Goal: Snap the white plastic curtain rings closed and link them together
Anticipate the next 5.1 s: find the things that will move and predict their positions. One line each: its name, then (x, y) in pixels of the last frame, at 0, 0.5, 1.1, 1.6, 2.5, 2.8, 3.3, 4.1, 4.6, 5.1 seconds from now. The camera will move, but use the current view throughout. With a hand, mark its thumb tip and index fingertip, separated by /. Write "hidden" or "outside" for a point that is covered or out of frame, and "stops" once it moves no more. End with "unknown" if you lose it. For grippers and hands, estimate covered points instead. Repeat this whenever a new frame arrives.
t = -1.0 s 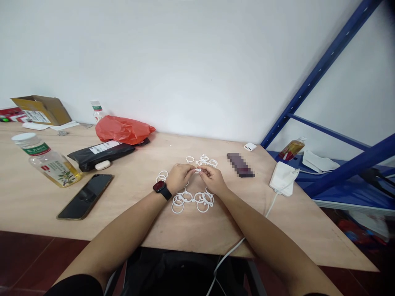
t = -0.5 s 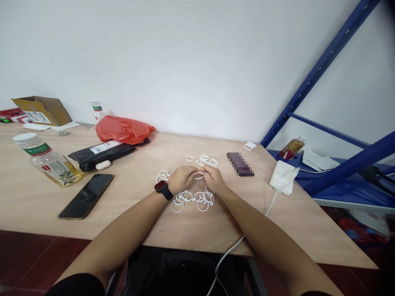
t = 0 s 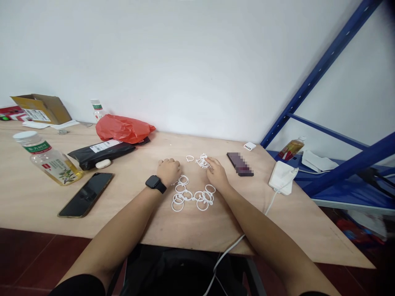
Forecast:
white plastic curtain ring: (183, 180) (186, 179) (196, 172) (196, 174) (209, 168) (217, 170) (217, 170) hidden hidden hidden
white plastic curtain ring: hidden hidden (189, 181) (189, 181) (189, 182) (192, 174) (196, 177) (199, 170) (206, 169) hidden
white plastic curtain ring: hidden hidden hidden hidden hidden (188, 189) (188, 189) (188, 189) (192, 186) (195, 177)
left hand: (180, 168)/(179, 167) (187, 176)/(185, 177) (194, 170)/(197, 170) (197, 172)/(199, 173) (189, 178)/(189, 178) (189, 169)/(190, 171) (196, 174)/(198, 173) (191, 172)/(197, 164) (190, 182)/(192, 182) (196, 174)/(196, 175)
right hand: (209, 167)/(203, 159) (198, 176)/(192, 174) (196, 173)/(195, 174) (201, 174)/(197, 176) (204, 169)/(201, 165) (195, 179)/(190, 178) (198, 174)/(199, 179) (201, 169)/(199, 171) (201, 170)/(200, 169) (199, 174)/(197, 174)

